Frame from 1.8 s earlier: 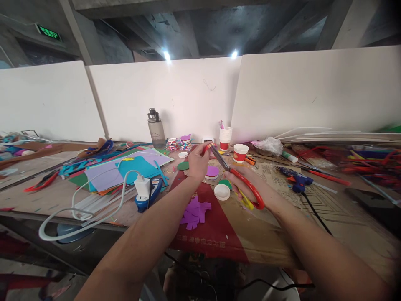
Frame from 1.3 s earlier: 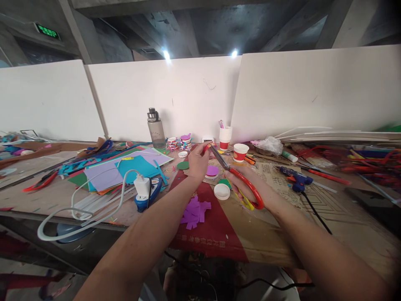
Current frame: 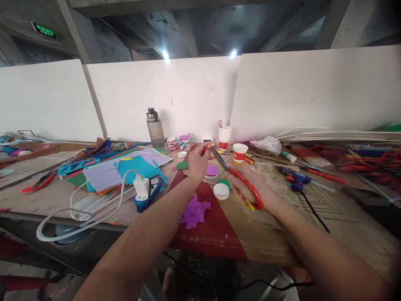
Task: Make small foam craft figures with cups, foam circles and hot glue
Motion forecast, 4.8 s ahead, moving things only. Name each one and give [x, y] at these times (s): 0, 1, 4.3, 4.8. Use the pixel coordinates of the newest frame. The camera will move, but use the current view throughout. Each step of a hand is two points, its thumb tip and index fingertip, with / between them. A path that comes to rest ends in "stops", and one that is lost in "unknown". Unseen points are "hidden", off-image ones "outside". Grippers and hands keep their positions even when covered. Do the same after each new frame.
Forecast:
right hand: [222, 175]/[232, 183] [224, 177]/[225, 179] [239, 170]/[233, 162] [238, 170]/[232, 160]

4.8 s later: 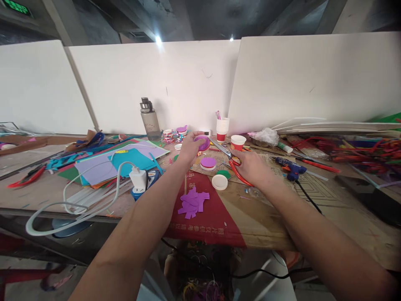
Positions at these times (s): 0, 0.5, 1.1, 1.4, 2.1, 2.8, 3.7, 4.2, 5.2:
scissors with red and yellow handles: [233, 162] [233, 162] [233, 162] [239, 158] [237, 150] [240, 147] [246, 141] [245, 145] [238, 156]
cup piece with purple foam circle: [202, 142] [202, 143] [202, 144] [206, 145] [222, 150] [223, 146] [220, 147] [215, 143] [210, 142]
right hand: [235, 161]/[229, 152] [237, 161]/[230, 153] [236, 163]/[231, 156] [237, 159]/[232, 155] [228, 155]/[228, 144] [228, 152]/[230, 143] [235, 144]/[236, 138] [233, 146]/[234, 141] [224, 157]/[230, 163]

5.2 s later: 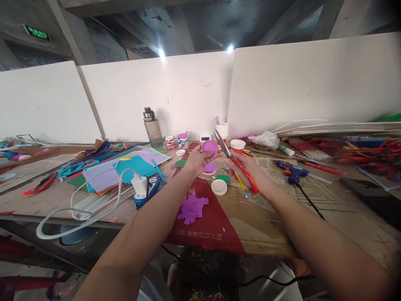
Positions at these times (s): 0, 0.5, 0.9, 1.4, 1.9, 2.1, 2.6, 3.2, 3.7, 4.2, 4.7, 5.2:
left hand: [214, 153]/[210, 145] [212, 152]/[210, 143] [211, 153]/[211, 142] [214, 154]/[213, 143] [214, 151]/[215, 145] [214, 151]/[215, 145] [212, 149]/[214, 145] [211, 150]/[214, 144] [211, 146]/[213, 142] stops
right hand: [221, 162]/[229, 168] [219, 167]/[225, 171] [218, 167]/[225, 174] [218, 166]/[226, 174] [219, 167]/[229, 175] [218, 167]/[227, 175] [219, 165]/[226, 174] [218, 166]/[228, 177] [217, 167]/[224, 175] [219, 166]/[227, 173] [219, 164]/[229, 174] [221, 163]/[230, 177]

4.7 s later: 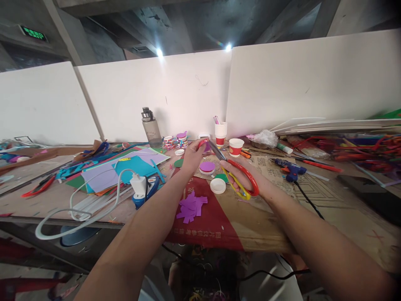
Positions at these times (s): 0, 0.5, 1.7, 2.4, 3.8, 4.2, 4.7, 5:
scissors with red and yellow handles: [231, 165] [232, 165] [231, 163] [231, 164] [230, 163] [230, 163] [237, 163] [243, 171]
cup piece with purple foam circle: [204, 145] [205, 146] [198, 145] [198, 145] [200, 147] [200, 147] [205, 151] [212, 155]
left hand: [209, 142]/[210, 140] [209, 143]/[210, 140] [203, 143]/[202, 141] [203, 143]/[200, 141] [205, 141]/[204, 144] [204, 141]/[204, 144] [209, 145]/[209, 143] [217, 150]/[215, 149]
right hand: [218, 163]/[227, 173] [219, 162]/[228, 175] [233, 165]/[226, 153] [232, 165]/[225, 153] [232, 164]/[226, 155] [232, 164]/[226, 155] [238, 163]/[237, 160] [244, 167]/[246, 166]

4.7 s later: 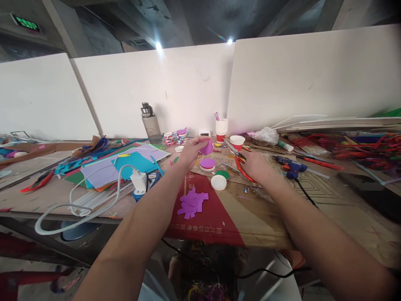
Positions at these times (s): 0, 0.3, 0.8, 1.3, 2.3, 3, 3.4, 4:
scissors with red and yellow handles: [238, 160] [243, 168] [251, 168] stops
cup piece with purple foam circle: [206, 147] [212, 152] [223, 163] [211, 152] [215, 149] [221, 153] stops
green foam circle: [222, 176] [222, 176] [222, 176] [222, 176] [229, 160] [226, 152] stops
left hand: [210, 142]/[210, 140] [218, 147]/[216, 145] [229, 158]/[228, 157] [213, 145]/[211, 148] [213, 145]/[213, 145] [222, 149]/[224, 151] [223, 148]/[226, 148] [225, 147]/[225, 149]
right hand: [239, 160]/[238, 157] [244, 164]/[246, 163] [229, 155]/[227, 157] [242, 160]/[236, 160] [229, 164]/[226, 160] [226, 157]/[224, 147] stops

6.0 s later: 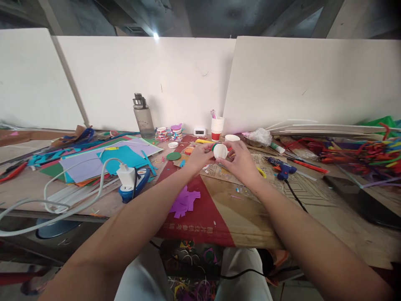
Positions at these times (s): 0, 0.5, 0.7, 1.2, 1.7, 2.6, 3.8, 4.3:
left hand: [222, 153]/[222, 147] [222, 150]/[224, 146] [225, 151]/[227, 146] [220, 146]/[225, 144] [223, 149]/[227, 144] [222, 156]/[230, 152] [223, 152]/[223, 147] [224, 151]/[222, 149]
right hand: [219, 159]/[221, 146] [221, 159]/[223, 144] [221, 158]/[224, 145] [221, 156]/[227, 144] [221, 154]/[229, 145] [222, 154]/[229, 150] [223, 151]/[226, 146] [225, 147]/[226, 152]

